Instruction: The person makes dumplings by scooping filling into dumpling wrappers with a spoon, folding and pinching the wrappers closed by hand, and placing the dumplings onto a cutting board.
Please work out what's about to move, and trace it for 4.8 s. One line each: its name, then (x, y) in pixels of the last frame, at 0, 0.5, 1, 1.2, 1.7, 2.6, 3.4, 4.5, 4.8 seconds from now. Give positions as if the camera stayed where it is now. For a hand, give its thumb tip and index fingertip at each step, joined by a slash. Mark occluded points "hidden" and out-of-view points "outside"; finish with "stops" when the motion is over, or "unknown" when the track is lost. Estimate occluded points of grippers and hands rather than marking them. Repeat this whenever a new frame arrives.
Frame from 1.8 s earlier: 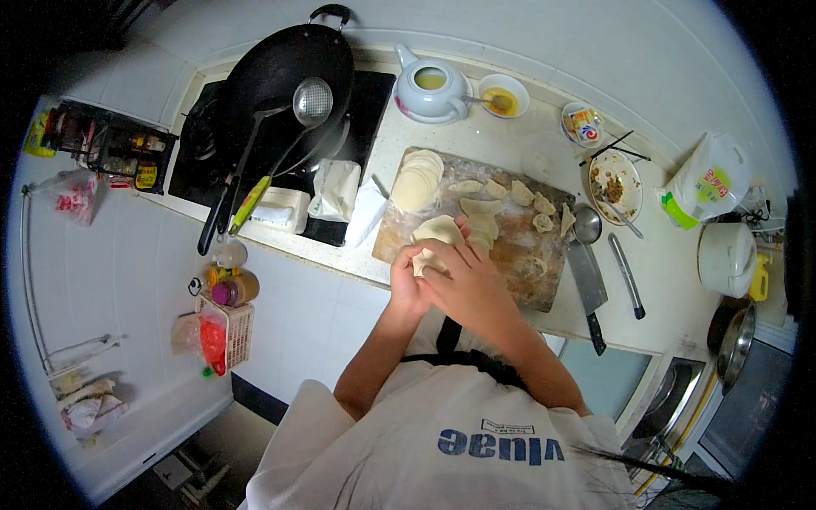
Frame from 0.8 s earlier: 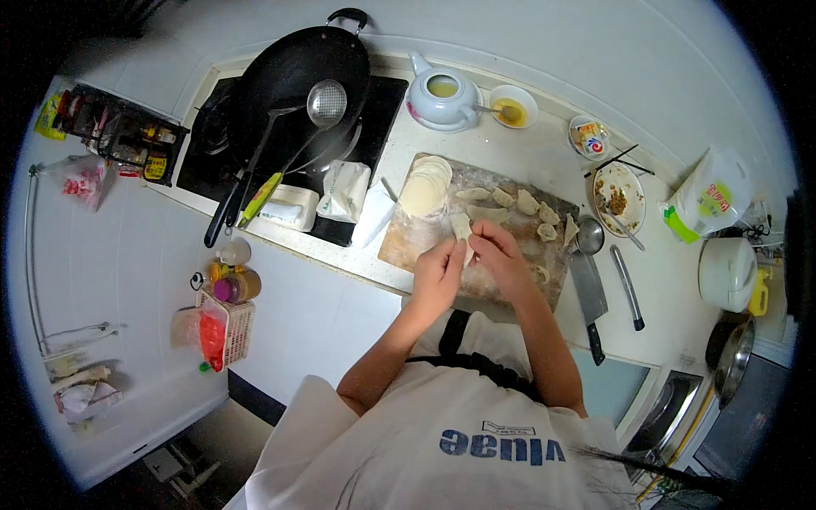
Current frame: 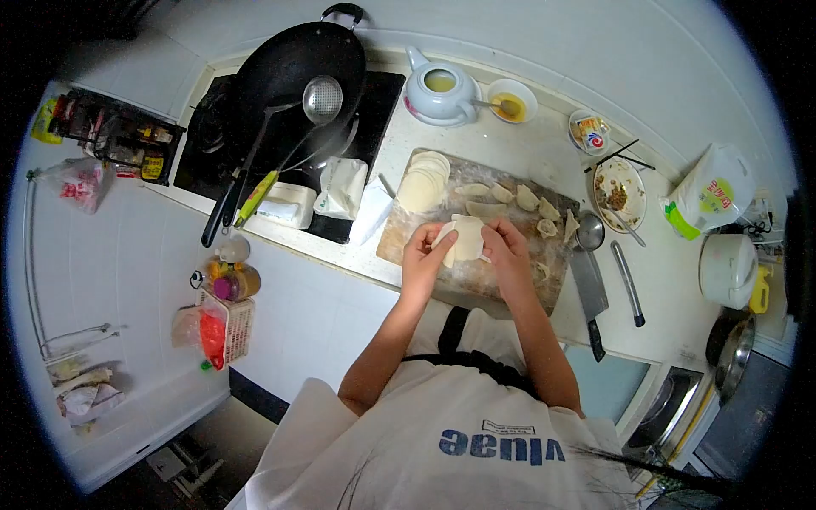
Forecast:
round dumpling wrapper: (468, 237) (478, 236) (495, 241) (499, 240) (490, 257) (593, 254) (594, 228) (615, 211) (563, 252)
torn dumpling wrapper: (451, 244) (430, 230) (407, 241) stops
metal filling spoon: (626, 226) (626, 226) (626, 226) (626, 226) (626, 226) (644, 205) (655, 215) (696, 217) (649, 214)
left hand: (453, 235)/(450, 229) (414, 215)/(414, 218) (403, 234)/(394, 226) (395, 228)/(382, 214) (479, 246)/(502, 231) (601, 237)/(593, 247) (593, 210)/(598, 220) (608, 189)/(620, 195) (558, 232)/(572, 234)
right hand: (485, 228)/(483, 237) (507, 229)/(505, 233) (511, 231)/(510, 238) (510, 233)/(509, 238) (519, 296)/(526, 278) (641, 212)/(638, 207) (661, 232)/(650, 226) (677, 252)/(672, 240) (649, 233)/(642, 231)

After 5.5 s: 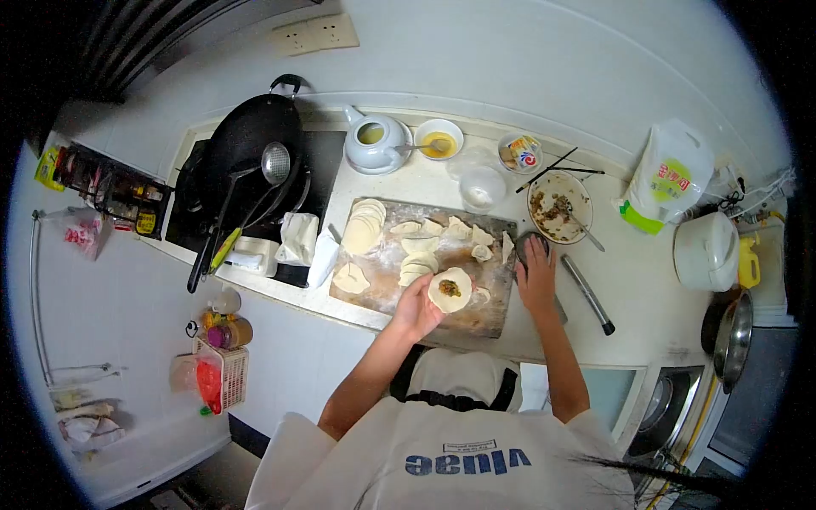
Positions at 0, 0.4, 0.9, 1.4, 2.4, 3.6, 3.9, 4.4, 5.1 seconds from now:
round dumpling wrapper: (450, 289) (446, 275) (453, 282) (465, 279) (471, 291) (473, 296) (467, 303) (440, 313) (411, 291)
left hand: (431, 274)/(459, 271) (419, 255)/(458, 256) (424, 262)/(455, 260) (426, 254)/(475, 259) (467, 297)/(482, 291) (464, 285)/(473, 287) (456, 294)/(460, 304) (431, 303)/(435, 305) (408, 297)/(408, 280)
right hand: (521, 264)/(529, 242) (460, 331)/(445, 304) (487, 298)/(468, 268) (466, 306)/(456, 269) (475, 291)/(482, 279) (477, 302)/(488, 297) (472, 308)/(475, 305) (442, 315)/(444, 306) (417, 296)/(422, 288)

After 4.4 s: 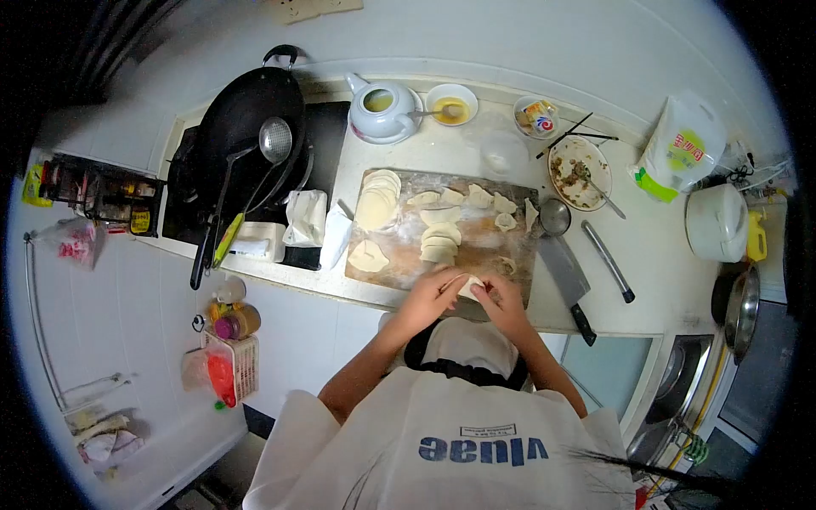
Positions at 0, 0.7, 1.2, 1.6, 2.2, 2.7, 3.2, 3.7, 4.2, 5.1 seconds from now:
round dumpling wrapper: (471, 288) (435, 267) stops
round dumpling wrapper: hidden hidden hidden hidden hidden hidden (401, 239) (424, 239) (434, 248) (460, 262)
round dumpling wrapper: hidden hidden hidden hidden (375, 207) (376, 205) (398, 238) (421, 242) (398, 234) (380, 210)
left hand: (464, 279)/(467, 280) (433, 273)/(432, 255) (374, 252)/(361, 237) (365, 251)/(356, 247) (370, 211)/(357, 195) (368, 203)/(359, 195) (385, 239)/(384, 231) (409, 245)/(412, 233) (370, 228)/(369, 223) (437, 257)/(450, 251)
right hand: (474, 291)/(475, 281) (443, 271)/(447, 262) (486, 259)/(488, 261) (497, 274)/(497, 277) (483, 274)/(485, 274) (483, 269)/(485, 271) (433, 251)/(427, 263) (421, 239)/(416, 249) (451, 241)/(444, 240) (464, 262)/(465, 268)

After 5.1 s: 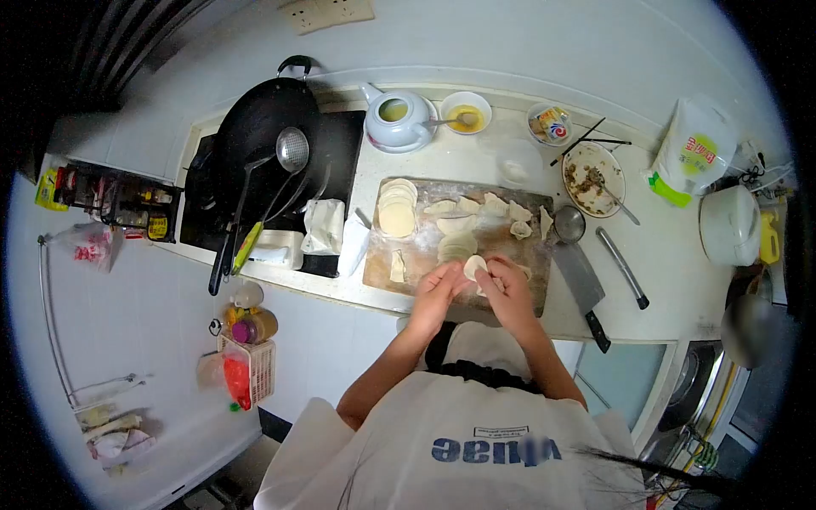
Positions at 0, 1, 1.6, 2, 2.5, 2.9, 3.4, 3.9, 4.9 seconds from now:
metal filling spoon: (617, 201) (617, 201) (617, 201) (617, 201) (617, 201) (617, 201) (612, 179) (607, 187) (601, 202)
round dumpling wrapper: (476, 270) (522, 328) (517, 325) (538, 338) (554, 308) (529, 289) (549, 271) (550, 268) (554, 245)
left hand: (452, 266)/(466, 260) (521, 331)/(523, 299) (503, 319)/(504, 318) (549, 329)/(547, 323) (535, 300)/(551, 297) (520, 288)/(534, 268) (545, 260)/(551, 258) (543, 255)/(551, 259) (554, 243)/(549, 238)
right hand: (479, 271)/(480, 276) (532, 315)/(527, 310) (533, 319)/(531, 318) (548, 323)/(536, 310) (553, 333)/(560, 320) (609, 274)/(618, 261) (623, 188)/(623, 187) (616, 194)/(612, 183) (622, 205)/(614, 203)

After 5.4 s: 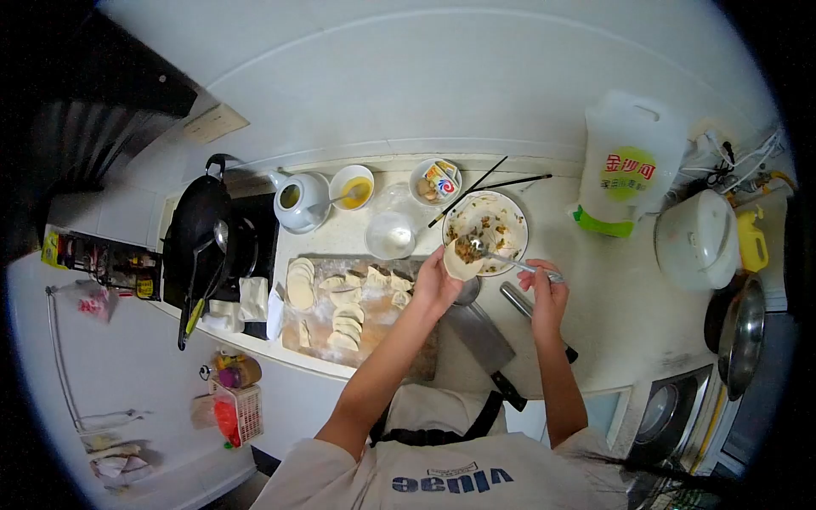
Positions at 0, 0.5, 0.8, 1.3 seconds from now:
metal filling spoon: (510, 260) (485, 290) (481, 293) (477, 298)
round dumpling wrapper: (464, 259) (460, 268) (455, 273) (453, 274)
left hand: (442, 246)/(464, 239) (430, 252)/(464, 246) stops
right hand: (539, 267)/(528, 263) (507, 333)/(495, 320) (506, 336)/(493, 327) (497, 340)/(488, 329)

